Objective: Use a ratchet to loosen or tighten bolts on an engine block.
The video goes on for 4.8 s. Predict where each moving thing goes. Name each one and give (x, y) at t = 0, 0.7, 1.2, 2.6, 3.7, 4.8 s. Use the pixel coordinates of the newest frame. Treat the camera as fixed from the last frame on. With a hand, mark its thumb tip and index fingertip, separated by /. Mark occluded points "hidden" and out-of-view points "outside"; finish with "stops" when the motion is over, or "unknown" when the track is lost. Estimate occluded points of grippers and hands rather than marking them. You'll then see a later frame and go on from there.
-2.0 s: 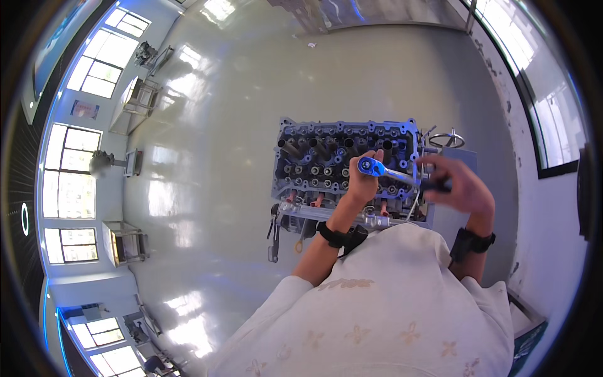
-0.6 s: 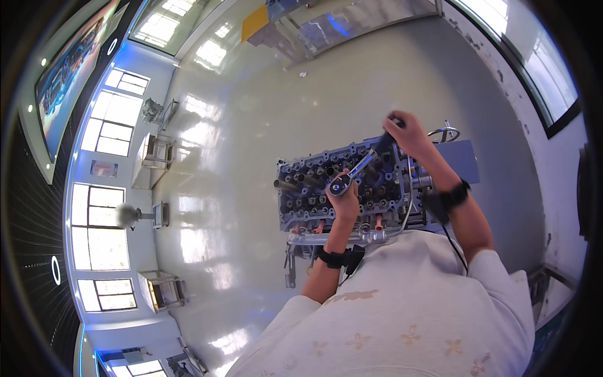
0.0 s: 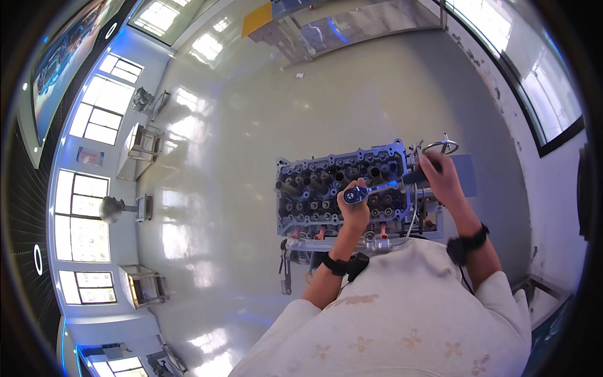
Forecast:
chrome ratchet wrench with black grip and extension: (388, 186) (400, 214) (373, 171) (394, 167) (401, 209) (376, 159)
left hand: (365, 181)/(367, 195) (370, 179)/(369, 198) (364, 187)/(368, 201) (388, 182)/(390, 185) (384, 174)/(386, 181) (380, 178)/(383, 191)
right hand: (421, 156)/(421, 162) (432, 210)/(436, 219) (367, 138)/(389, 144) (392, 156)/(388, 145) (398, 214)/(406, 211) (382, 150)/(374, 142)

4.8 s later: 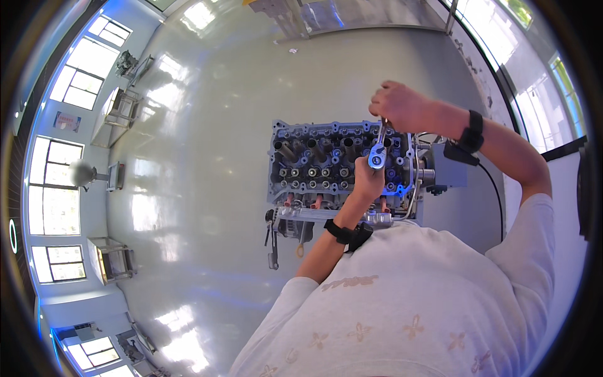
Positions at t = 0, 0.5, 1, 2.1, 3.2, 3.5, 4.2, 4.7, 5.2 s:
chrome ratchet wrench with black grip and extension: (382, 133) (397, 163) (397, 201) (397, 136) (406, 192) (401, 180) (395, 158) (373, 144) (391, 208)
left hand: (382, 152)/(384, 166) (384, 148)/(385, 164) (382, 151)/(381, 168) (382, 159)/(389, 152) (385, 143)/(377, 152) (373, 144)/(367, 138) (370, 155)/(367, 177) (366, 153)/(364, 170) (370, 151)/(368, 176)
right hand: (389, 124)/(383, 115) (410, 167)/(409, 156) (405, 209)/(412, 192) (396, 153)/(397, 140) (407, 204)/(419, 189) (412, 201)/(418, 187) (411, 142)/(405, 122) (385, 136)/(388, 135) (424, 249)/(418, 220)

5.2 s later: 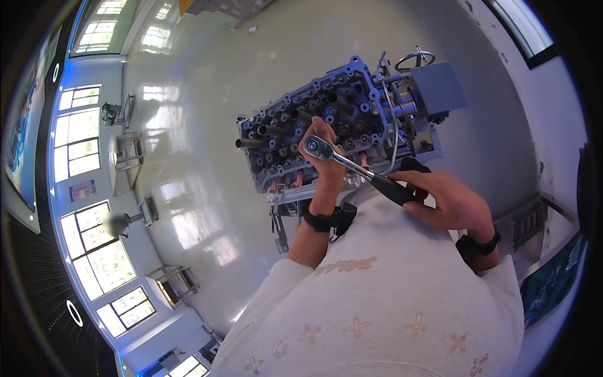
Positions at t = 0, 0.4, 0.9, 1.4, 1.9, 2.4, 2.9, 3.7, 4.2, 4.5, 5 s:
chrome ratchet wrench with black grip and extension: (358, 170) (364, 136) (294, 99) (368, 142) (370, 123) (288, 112) (349, 118) (346, 105) (293, 129) (349, 101) (351, 154)
left hand: (314, 116)/(328, 140) (316, 113)/(328, 137) (316, 115)/(325, 140) (327, 104)/(331, 130) (333, 107)/(339, 118) (326, 110)/(334, 135) (325, 106)/(328, 125) (327, 104)/(341, 115) (336, 104)/(344, 124) (330, 103)/(337, 116) (321, 104)/(331, 122)
right hand: (412, 207)/(395, 174) (425, 128)/(391, 109) (267, 82)/(283, 73) (375, 153)/(398, 161) (391, 119)/(399, 112) (278, 100)/(268, 103) (374, 136)/(368, 122) (355, 88)/(334, 86) (280, 119)/(275, 122) (371, 114)/(374, 102) (367, 158)/(372, 146)

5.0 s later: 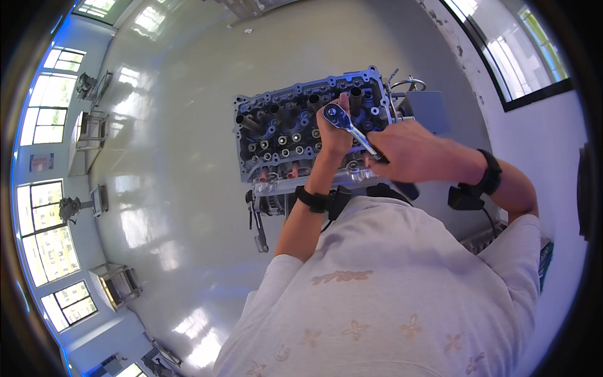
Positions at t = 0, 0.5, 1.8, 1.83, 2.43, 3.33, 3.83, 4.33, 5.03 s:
chrome ratchet wrench with black grip and extension: (368, 147) (313, 98) (376, 119) (376, 111) (312, 97) (385, 130) (318, 82) (349, 75) (383, 117)
left hand: (348, 95)/(350, 115) (352, 99)/(352, 123) (345, 102)/(346, 120) (345, 102)/(347, 120) (355, 104)/(354, 127) (355, 111)/(357, 113) (353, 105)/(354, 123) (354, 104)/(353, 120) (350, 115)/(356, 120)
right hand: (388, 151)/(392, 142) (308, 90)/(296, 94) (393, 124)/(383, 104) (394, 111)/(384, 93) (308, 86)/(299, 88) (422, 154)/(406, 122) (315, 61)/(302, 64) (362, 57)/(350, 52) (423, 132)/(418, 110)

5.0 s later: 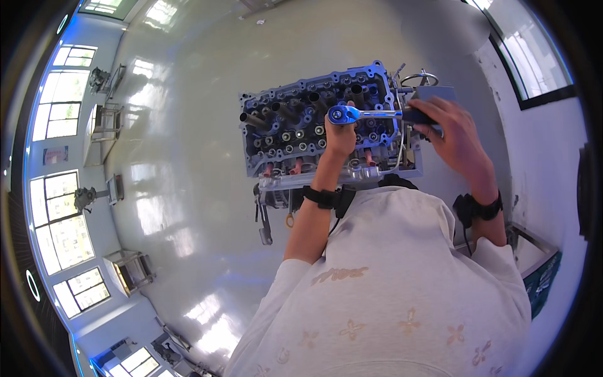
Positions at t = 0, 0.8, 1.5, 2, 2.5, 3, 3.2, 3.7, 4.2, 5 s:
chrome ratchet wrench with black grip and extension: (383, 114) (339, 85) (367, 71) (365, 73) (348, 82) (367, 67) (410, 73) (469, 91) (459, 142) (393, 123)
left hand: (352, 111)/(357, 116) (349, 107)/(350, 123) (328, 116)/(345, 100) (282, 109)/(331, 62) (298, 100)/(336, 76) (259, 128)/(282, 115) (270, 148)/(284, 144) (231, 258)/(240, 207) (232, 258)/(241, 198) (311, 162)/(281, 134)
right hand: (422, 131)/(417, 107) (340, 55)/(344, 52) (346, 50)/(354, 47) (345, 47)/(351, 44) (334, 53)/(340, 48) (358, 24)/(360, 18) (394, 35)/(403, 36) (443, 96)/(451, 95) (444, 139)/(444, 158) (383, 126)/(399, 137)

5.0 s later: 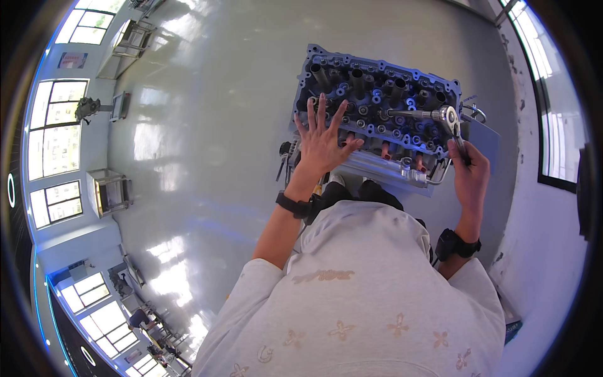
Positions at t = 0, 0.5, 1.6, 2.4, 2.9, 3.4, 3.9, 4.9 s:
chrome ratchet wrench with black grip and extension: (459, 141) (452, 138) (419, 102) (399, 83) (389, 81) (404, 88) (430, 118) (423, 119)
left hand: (361, 142)/(344, 102) (365, 138)/(349, 104) (377, 134)/(361, 93) (382, 100)/(385, 97) (373, 94)/(375, 96) (377, 89)/(383, 90) (384, 91)/(391, 95) (381, 94)/(390, 107)
right hand: (451, 140)/(457, 156) (444, 139)/(456, 156) (421, 110)/(421, 95) (408, 86)/(404, 72) (402, 80)/(399, 68) (413, 83)/(411, 73) (419, 90)/(419, 87) (430, 125)/(437, 116)

